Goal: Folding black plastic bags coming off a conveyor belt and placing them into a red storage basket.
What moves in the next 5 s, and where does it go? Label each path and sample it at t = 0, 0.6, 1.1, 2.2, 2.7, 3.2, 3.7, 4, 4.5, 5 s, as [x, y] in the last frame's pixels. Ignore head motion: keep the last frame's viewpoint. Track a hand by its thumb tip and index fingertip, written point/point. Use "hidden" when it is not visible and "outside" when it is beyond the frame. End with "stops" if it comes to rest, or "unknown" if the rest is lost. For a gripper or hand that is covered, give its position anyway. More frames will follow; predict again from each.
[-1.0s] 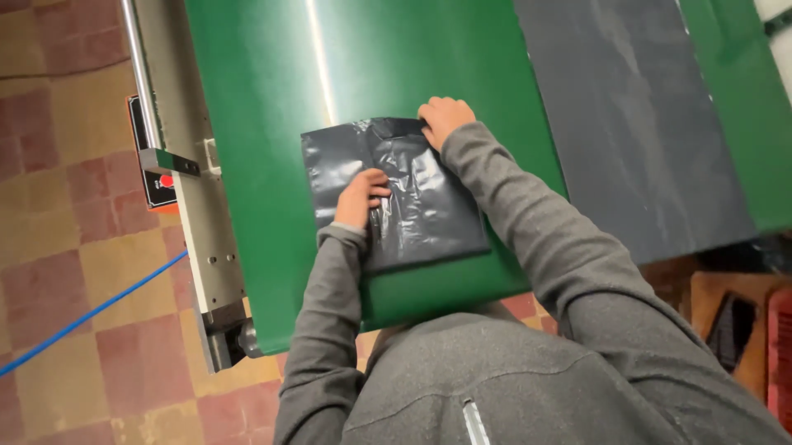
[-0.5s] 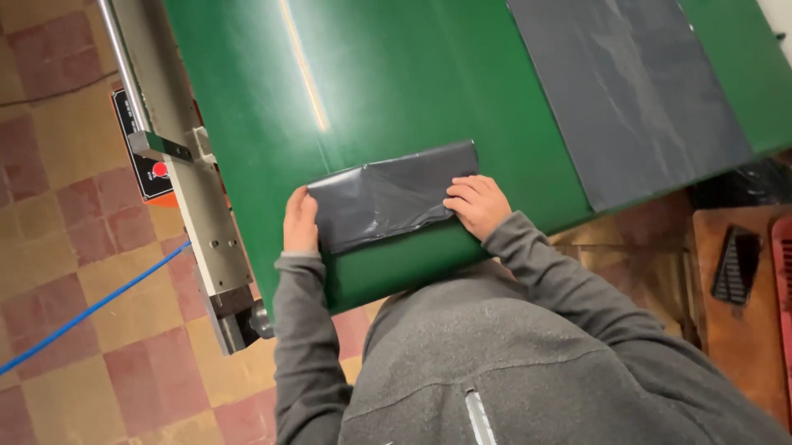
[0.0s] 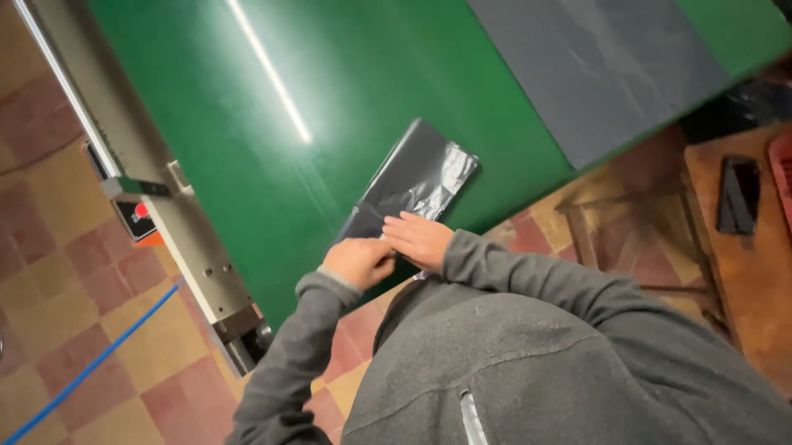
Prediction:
black plastic bag: [408, 192] [427, 176] [416, 179] [416, 179] [416, 179] [416, 179] [416, 179] [416, 179] [416, 179] [437, 178]
black plastic bag: [594, 62] [594, 62] outside [530, 6] [565, 3] [573, 2] [600, 27] [596, 25] [629, 26] [434, 146]
left hand: [383, 251]/[378, 246] [394, 168]/[376, 175] [592, 170]/[592, 137] outside [433, 39]/[471, 21] [534, 83]/[518, 54] [575, 36]/[572, 58] [566, 17]/[542, 26] [598, 32]/[592, 19] [404, 144]/[388, 144]
right hand: [406, 248]/[385, 232] [473, 208]/[468, 193] [620, 150]/[613, 104] outside outside [623, 22]/[617, 5] [603, 95]/[588, 91] [615, 47]/[595, 49] [627, 48]/[632, 24] [464, 155]/[462, 135]

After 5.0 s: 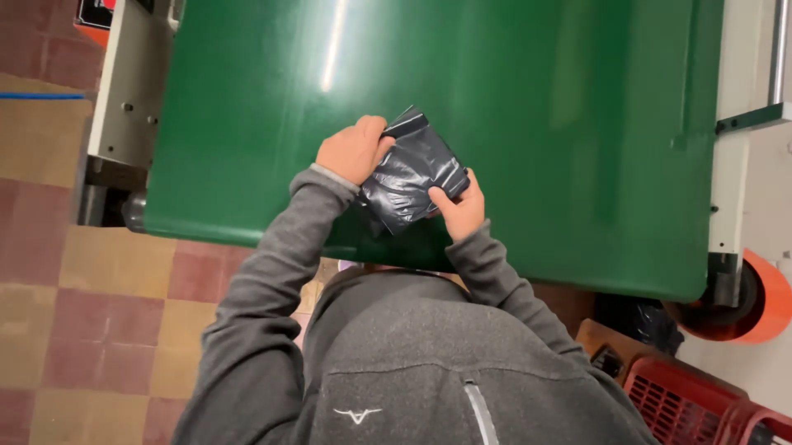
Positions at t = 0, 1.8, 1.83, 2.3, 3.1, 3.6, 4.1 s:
black plastic bag: [398, 192] [680, 406] [673, 397] hidden hidden hidden hidden
black plastic bag: [415, 163] [703, 419] [696, 409] hidden hidden hidden hidden
black plastic bag: hidden hidden hidden hidden outside outside [331, 143]
right hand: [432, 191]/[443, 175] [714, 443]/outside [700, 430]/[707, 440] [627, 295]/[646, 283] [460, 309]/[476, 279] [385, 259]/[396, 217] [395, 266]/[398, 250]

